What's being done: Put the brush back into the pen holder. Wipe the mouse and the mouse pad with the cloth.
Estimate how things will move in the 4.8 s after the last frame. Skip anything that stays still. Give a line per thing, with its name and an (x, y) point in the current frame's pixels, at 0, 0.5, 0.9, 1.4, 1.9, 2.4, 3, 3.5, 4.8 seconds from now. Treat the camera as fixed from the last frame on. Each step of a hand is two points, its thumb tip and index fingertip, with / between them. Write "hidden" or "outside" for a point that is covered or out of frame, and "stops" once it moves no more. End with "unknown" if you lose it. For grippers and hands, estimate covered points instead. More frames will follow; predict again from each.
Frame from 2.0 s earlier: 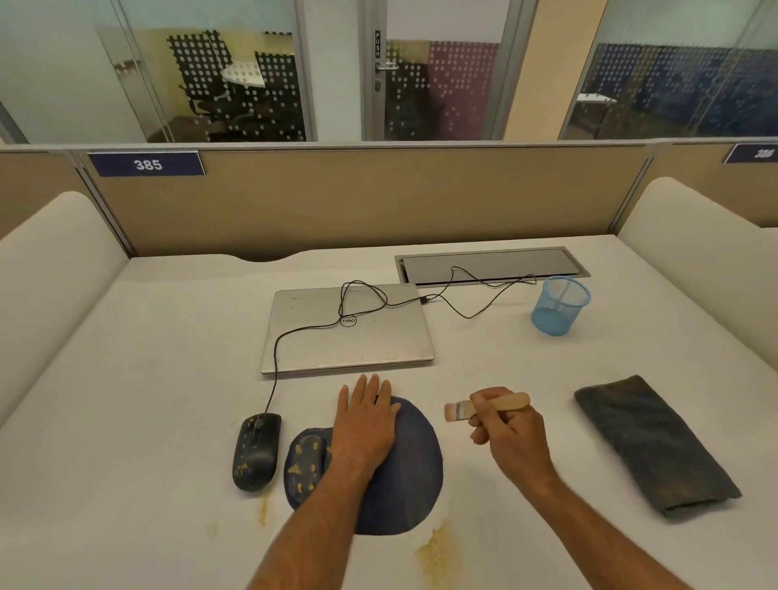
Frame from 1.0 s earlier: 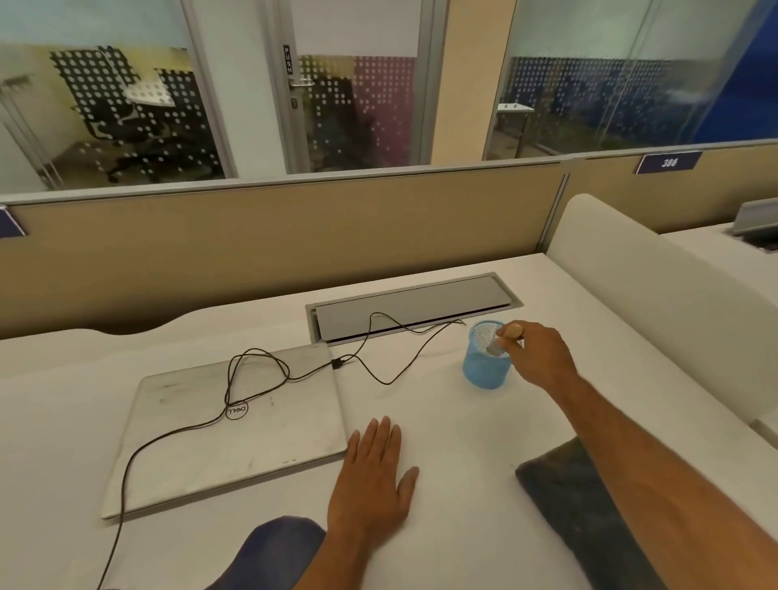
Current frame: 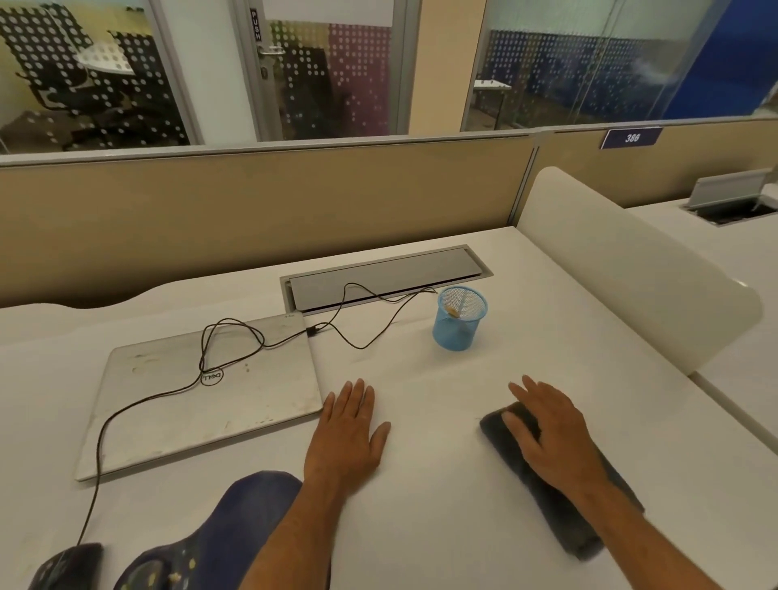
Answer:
dark grey cloth: (559, 484) (568, 475) (540, 470) (242, 527) outside (94, 573) (99, 585) (111, 570) (156, 539)
black wired mouse: (68, 571) (68, 571) (68, 571) (97, 577) (118, 588) (124, 586) (127, 589) (121, 586) (122, 568)
left hand: (384, 419)/(367, 380) (385, 421)/(367, 385) (353, 452)/(325, 404) (66, 571)/(15, 538) outside outside outside outside outside
right hand: (508, 412)/(511, 384) (521, 444)/(520, 412) (530, 450)/(506, 407) (253, 465)/(201, 446) outside (83, 571)/(9, 589) outside (101, 589)/outside (139, 553)/(92, 554)

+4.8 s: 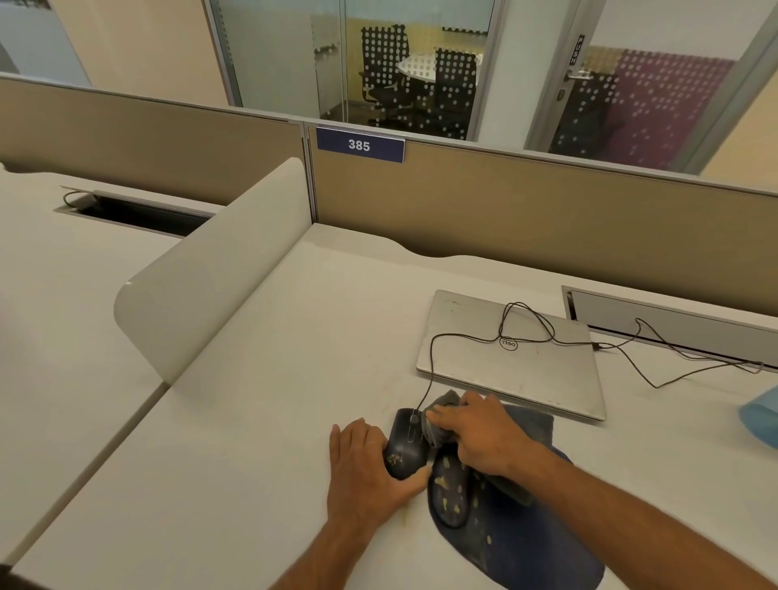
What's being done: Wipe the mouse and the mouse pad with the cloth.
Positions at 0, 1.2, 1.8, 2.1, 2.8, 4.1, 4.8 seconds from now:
dark grey cloth: (498, 440) (467, 473) (466, 468) (463, 457) (456, 470) (476, 474) (488, 500)
left hand: (430, 472)/(385, 458) (392, 424)/(432, 419) (388, 422)/(435, 419) (395, 418)/(424, 415) (395, 428)/(440, 429) (393, 423)/(435, 426) (388, 420)/(437, 427)
right hand: (465, 441)/(431, 423) (427, 501)/(397, 458) (420, 514)/(386, 481) (401, 466)/(381, 439) (409, 506)/(383, 475) (428, 501)/(395, 466) (445, 561)/(417, 502)

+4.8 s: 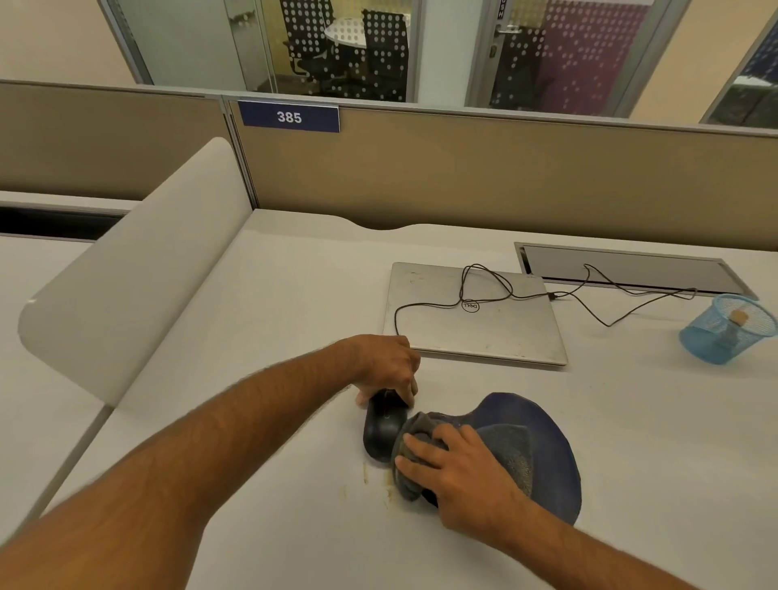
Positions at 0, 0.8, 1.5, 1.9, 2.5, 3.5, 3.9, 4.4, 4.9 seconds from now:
dark grey cloth: (468, 460) (521, 488) (502, 464) (502, 456) (498, 463) (488, 454) (490, 459) (491, 457) (498, 448)
left hand: (361, 401)/(411, 399) (352, 402)/(418, 396) (431, 503)/(427, 409) (432, 501)/(428, 411) (432, 498)/(426, 410) (430, 487)/(402, 368) (425, 484)/(402, 368) (423, 486)/(410, 370) (418, 484)/(413, 377)
right hand: (434, 527)/(400, 476) (500, 453)/(470, 424) (458, 500)/(438, 477) (457, 494)/(436, 469) (459, 530)/(431, 499) (456, 522)/(426, 482) (453, 516)/(421, 476) (454, 507)/(423, 469) (463, 498)/(433, 457)

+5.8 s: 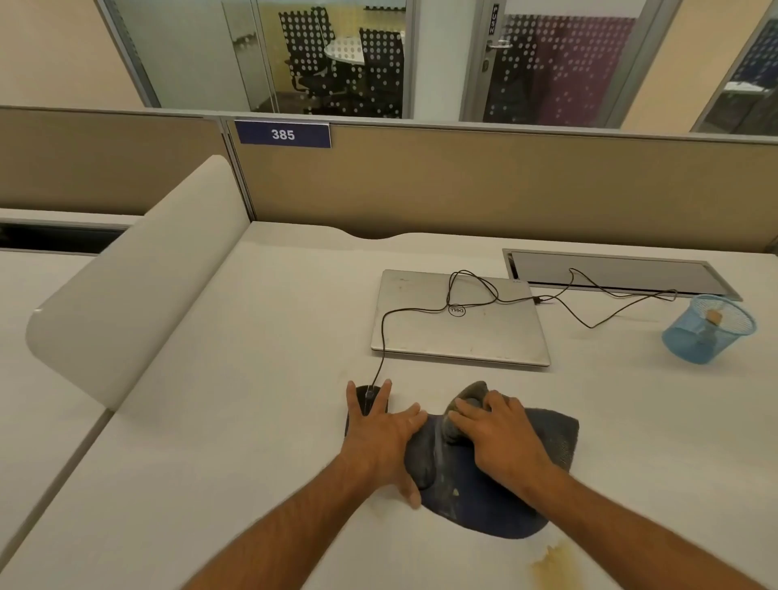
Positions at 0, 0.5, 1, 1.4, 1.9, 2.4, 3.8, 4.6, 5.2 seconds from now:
dark grey cloth: (517, 432) (532, 463) (527, 469) (522, 490) (522, 485) (511, 443) (511, 453) (516, 464) (543, 481)
right hand: (473, 432)/(444, 410) (494, 510)/(463, 471) (499, 528)/(465, 484) (495, 563)/(461, 516) (498, 555)/(459, 512) (465, 447)/(436, 421) (462, 462)/(434, 436) (479, 518)/(451, 479) (502, 531)/(472, 489)

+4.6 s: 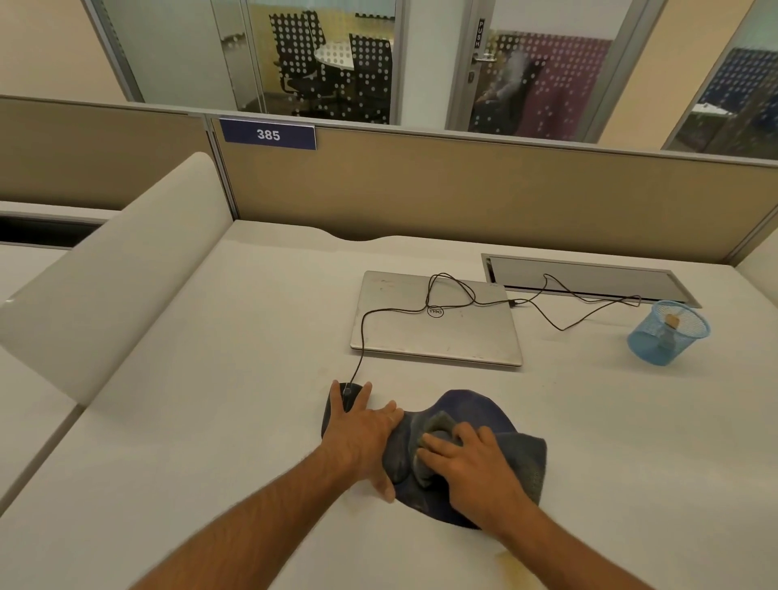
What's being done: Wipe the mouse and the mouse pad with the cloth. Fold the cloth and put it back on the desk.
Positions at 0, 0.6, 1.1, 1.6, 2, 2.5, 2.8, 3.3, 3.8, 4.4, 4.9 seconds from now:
dark grey cloth: (486, 457) (511, 474) (591, 496) (508, 499) (602, 531) (616, 575) (564, 581) outside outside outside (761, 544)
left hand: (399, 494)/(400, 409) (399, 493)/(401, 413) (401, 493)/(403, 414) (398, 495)/(400, 414) (401, 491)/(403, 413) (435, 513)/(441, 475) (438, 503)/(440, 480) (541, 557)/(528, 504) (586, 573)/(575, 525) outside (712, 513)/(700, 472)
right hand: (450, 509)/(424, 472) (472, 522)/(443, 482) (573, 543)/(519, 506) (483, 546)/(444, 515) (561, 506)/(527, 483) (557, 543)/(538, 509) (501, 584)/(475, 567) outside outside outside (772, 524)/(742, 499)

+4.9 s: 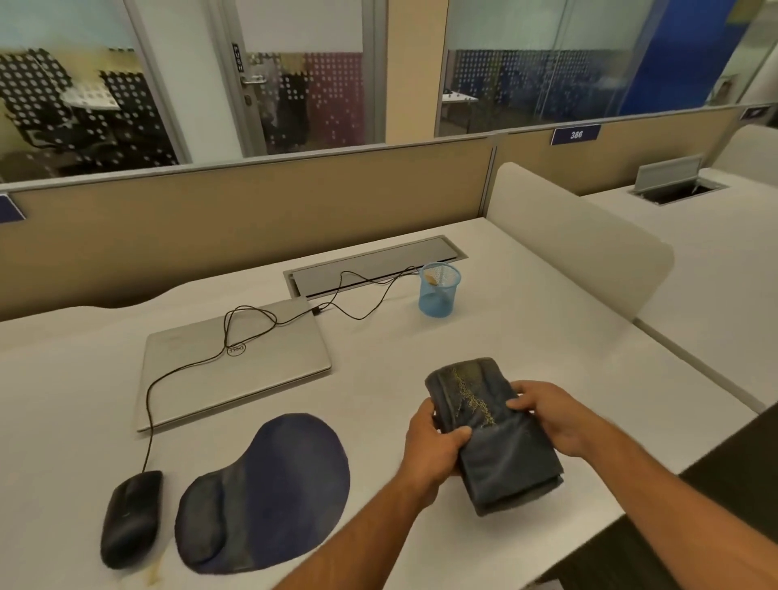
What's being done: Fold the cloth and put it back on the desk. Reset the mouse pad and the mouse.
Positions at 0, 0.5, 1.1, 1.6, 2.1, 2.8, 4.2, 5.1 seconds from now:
dark grey cloth: (492, 434) (513, 394) (507, 392) stops
blue mouse pad with wrist rest: (267, 496) (267, 496) (267, 496) (267, 496) (271, 492) (317, 445) (415, 427) (415, 427)
left hand: (470, 425)/(458, 396) (488, 400)/(471, 379) (451, 379)/(421, 364) (284, 417)/(257, 404) (227, 530)/(217, 450) (274, 476)/(258, 437) (286, 395)/(254, 361) (74, 511)/(60, 483)
right hand: (511, 410)/(494, 400) (523, 371)/(517, 363) (467, 350)/(475, 327) (307, 442)/(333, 399) (305, 473)/(336, 421) (360, 417)/(356, 401) (334, 378)/(350, 349) (90, 540)/(110, 480)

